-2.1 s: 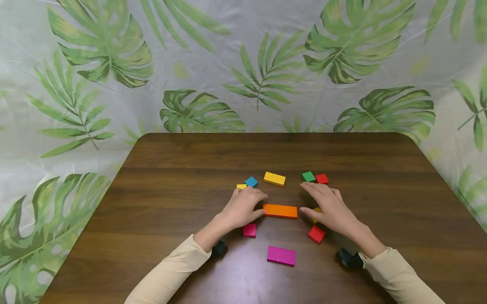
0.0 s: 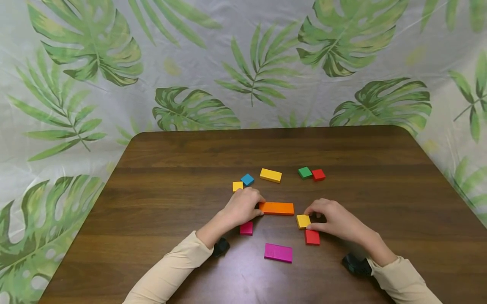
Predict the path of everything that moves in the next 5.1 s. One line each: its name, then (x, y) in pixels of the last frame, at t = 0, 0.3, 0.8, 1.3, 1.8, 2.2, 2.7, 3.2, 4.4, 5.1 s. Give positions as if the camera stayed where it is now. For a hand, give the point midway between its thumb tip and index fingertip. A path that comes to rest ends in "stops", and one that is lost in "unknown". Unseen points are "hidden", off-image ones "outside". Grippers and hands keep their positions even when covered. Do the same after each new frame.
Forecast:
right hand: (309, 221) (306, 224) (303, 223) (301, 221) (300, 217) (294, 210) (292, 213) (304, 215) (314, 235) (317, 235)

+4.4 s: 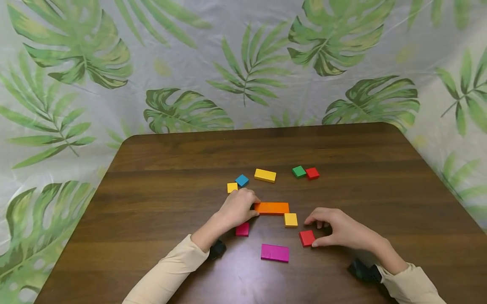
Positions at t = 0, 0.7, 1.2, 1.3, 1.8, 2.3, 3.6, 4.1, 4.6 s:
small red square block: (307, 238) (311, 233) (313, 213) (312, 210) (303, 200) (293, 196) (286, 197) stops
right hand: (309, 233) (312, 234) (315, 215) (314, 212) (305, 202) (295, 199) (292, 198) stops

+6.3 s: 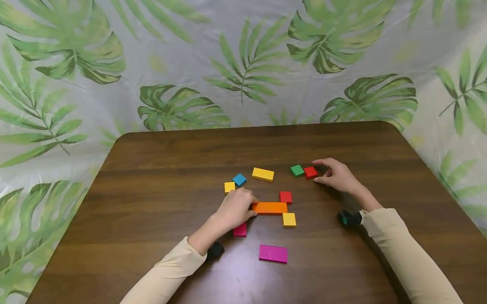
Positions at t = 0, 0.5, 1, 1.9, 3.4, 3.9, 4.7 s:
small red square block: (310, 172) (310, 174) (315, 185) (308, 202) (289, 238) (288, 235) (288, 232)
right hand: (316, 171) (316, 174) (320, 186) (313, 203) (297, 244) (296, 241) (296, 238)

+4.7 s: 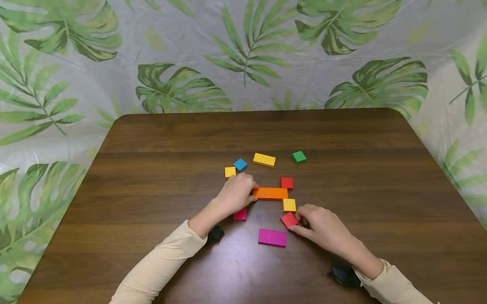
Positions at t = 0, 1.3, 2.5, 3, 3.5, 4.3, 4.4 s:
small green square block: (299, 157) (299, 157) (299, 157) (297, 156) (294, 156) (283, 166) (282, 168)
right hand: (298, 226) (295, 226) (315, 159) (304, 153) (299, 158) (288, 168) (287, 169)

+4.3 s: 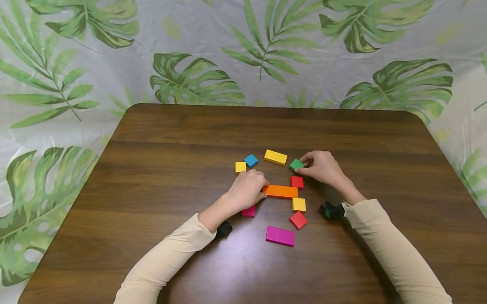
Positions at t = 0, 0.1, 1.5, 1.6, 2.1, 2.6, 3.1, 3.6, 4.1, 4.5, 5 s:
right hand: (301, 167) (299, 168) (298, 170) (298, 170) (298, 169) (298, 170) (297, 170) (299, 173) (302, 191) (301, 195) (302, 196)

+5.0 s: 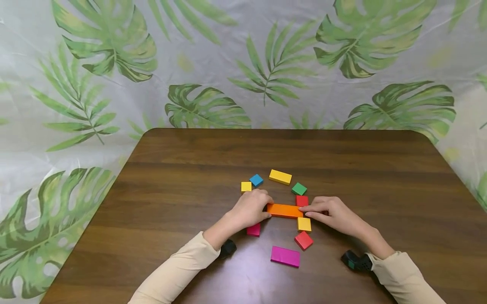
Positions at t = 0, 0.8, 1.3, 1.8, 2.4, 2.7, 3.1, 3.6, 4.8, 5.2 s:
small blue square block: (256, 180) (256, 180) (256, 180) (257, 180) (260, 184) (262, 188) (265, 194) stops
left hand: (275, 210) (249, 190) (248, 187) (260, 181) (266, 185) (265, 189) (268, 195) (269, 197) (258, 185) (251, 191)

